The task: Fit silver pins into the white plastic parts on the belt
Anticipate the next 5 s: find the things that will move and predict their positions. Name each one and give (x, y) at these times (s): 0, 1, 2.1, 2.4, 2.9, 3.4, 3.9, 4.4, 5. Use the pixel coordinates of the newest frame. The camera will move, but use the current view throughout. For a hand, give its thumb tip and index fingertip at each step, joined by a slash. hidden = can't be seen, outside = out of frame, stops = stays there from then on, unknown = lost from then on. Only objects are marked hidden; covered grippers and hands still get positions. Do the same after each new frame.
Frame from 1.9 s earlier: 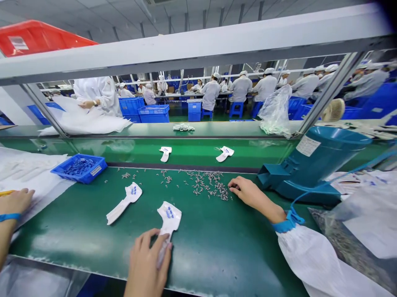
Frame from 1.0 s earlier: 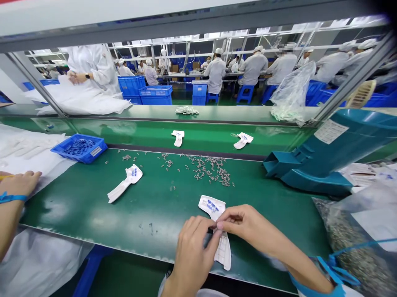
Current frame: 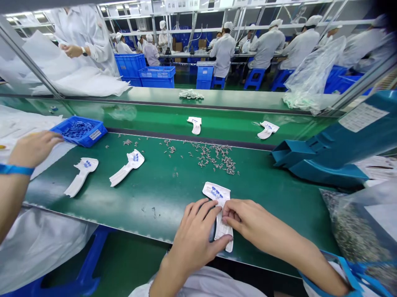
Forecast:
white plastic shell with blue print: (221, 213) (233, 226) (228, 212) (225, 209) (221, 207) (223, 208) (206, 198) (281, 117) (281, 117)
white plastic shell with blue print: (128, 167) (128, 167) (128, 167) (128, 167) (128, 167) (128, 167) (128, 167) (127, 167) (169, 190)
left hand: (230, 239)/(226, 211) (175, 174)/(180, 176) (228, 233)/(229, 209) (229, 239)/(227, 209) (231, 239)/(227, 208) (230, 236)/(228, 208) (206, 216)/(205, 190) (118, 177)/(120, 173) (175, 202)/(175, 193)
right hand: (225, 217)/(228, 224) (230, 207)/(230, 215) (230, 217)/(233, 229) (228, 216)/(232, 225) (230, 215)/(234, 227) (228, 214)/(233, 215) (213, 201)/(213, 205) (236, 132)/(232, 132) (240, 153)/(235, 153)

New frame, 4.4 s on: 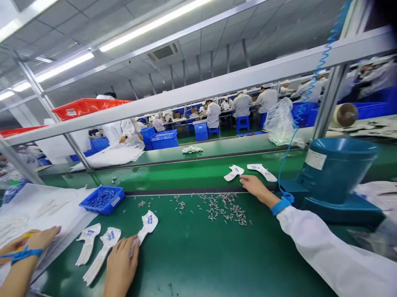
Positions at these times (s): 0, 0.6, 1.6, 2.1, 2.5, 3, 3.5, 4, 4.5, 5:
white plastic shell with blue print: (144, 230) (185, 254) (230, 258) (230, 259) (229, 260) (229, 260) (222, 258) (221, 258) (224, 259) (220, 257)
left hand: (136, 243)/(137, 238) (193, 271)/(193, 258) (244, 287)/(247, 275) outside/(237, 257) outside/(237, 254) outside/(235, 256) (230, 273)/(230, 260) (230, 275)/(232, 272) outside/(238, 262) (249, 293)/(236, 259)
right hand: (236, 181)/(233, 181) (248, 201)/(243, 201) (241, 267)/(247, 280) (238, 260)/(246, 276) (240, 262)/(240, 268) (230, 224)/(224, 223) (228, 251)/(223, 244) (231, 263)/(235, 275) (246, 268)/(252, 279) (238, 264)/(240, 256)

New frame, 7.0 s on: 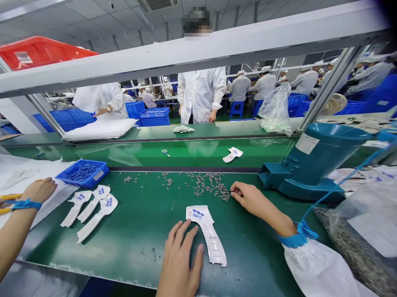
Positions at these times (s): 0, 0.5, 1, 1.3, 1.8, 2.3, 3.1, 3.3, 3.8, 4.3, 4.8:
left hand: (199, 246)/(201, 229) (204, 243)/(210, 233) (208, 236)/(213, 236) (205, 233)/(210, 235) (221, 249)/(209, 222) stops
right hand: (234, 192)/(232, 193) (219, 209)/(220, 212) (208, 230)/(212, 238) (207, 228)/(208, 230) (215, 231)/(219, 240) (216, 230)/(217, 235) (233, 203)/(230, 202) (234, 203)/(233, 205) (236, 206)/(235, 210) (226, 219)/(220, 219) (224, 214)/(221, 216)

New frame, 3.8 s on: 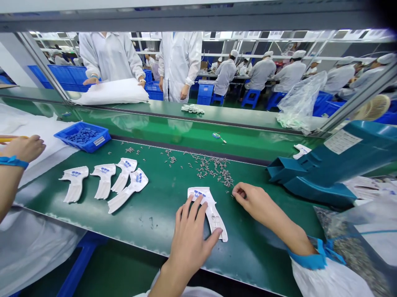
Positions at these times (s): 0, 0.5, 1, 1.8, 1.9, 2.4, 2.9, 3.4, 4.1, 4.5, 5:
white plastic shell with blue print: (210, 210) (211, 210) (209, 208) (209, 210) (209, 210) (209, 209) (209, 210) (205, 189) (262, 152) stops
white plastic shell with blue print: (129, 189) (129, 189) (129, 189) (129, 189) (129, 189) (129, 189) (129, 189) (129, 189) (165, 199) (208, 222) (208, 223)
right hand: (237, 192)/(235, 196) (226, 202)/(219, 201) (224, 197)/(220, 199) (218, 214)/(218, 219) (218, 215)/(218, 220) (219, 214)/(220, 216) (216, 213)/(214, 213) (209, 193)/(208, 197) (229, 164)/(227, 163) (232, 166)/(228, 161) (233, 166)/(230, 165)

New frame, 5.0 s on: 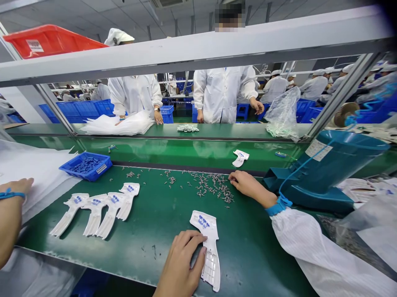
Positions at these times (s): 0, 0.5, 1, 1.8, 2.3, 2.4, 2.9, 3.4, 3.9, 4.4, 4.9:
white plastic shell with blue print: (208, 244) (207, 244) (205, 241) (204, 242) (203, 240) (202, 241) (202, 239) (201, 239) (203, 241) (203, 241) (200, 238)
left hand: (203, 249)/(210, 240) (202, 249)/(210, 242) (208, 243)/(210, 247) (219, 268)/(210, 236) (221, 267)/(210, 237) (221, 267)/(210, 237) (220, 266)/(209, 236) (221, 266)/(210, 237) (220, 264)/(208, 235) (219, 263)/(207, 233) (207, 254)/(211, 255)
right hand: (232, 181)/(229, 180) (231, 178)/(230, 180) (204, 231)/(213, 245) (209, 244)/(215, 257) (213, 245)/(218, 257) (212, 246)/(219, 260) (214, 246)/(221, 258) (214, 246)/(220, 257) (226, 216)/(225, 216) (239, 193)/(237, 192) (208, 245)/(208, 253)

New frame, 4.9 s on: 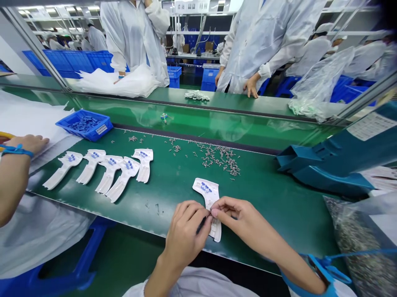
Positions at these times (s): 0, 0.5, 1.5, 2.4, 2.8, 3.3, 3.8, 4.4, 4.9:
white plastic shell with blue print: (212, 205) (209, 206) (204, 203) (229, 119) (259, 126) stops
white plastic shell with blue print: (144, 164) (144, 164) (144, 164) (144, 164) (151, 168) (207, 192) (212, 193) stops
left hand: (208, 216)/(212, 217) (215, 223)/(213, 205) (214, 221)/(211, 203) (164, 191)/(162, 177) (152, 191)/(155, 181) (203, 219)/(212, 209) (211, 212)/(218, 213) (213, 215)/(212, 198) (211, 214)/(211, 198)
right hand: (211, 210)/(210, 216) (220, 213)/(219, 220) (214, 208)/(216, 202) (224, 135)/(218, 136) (246, 163)/(239, 160) (241, 174)/(239, 174) (218, 208)/(216, 213) (215, 195)/(217, 203) (227, 182)/(224, 185)

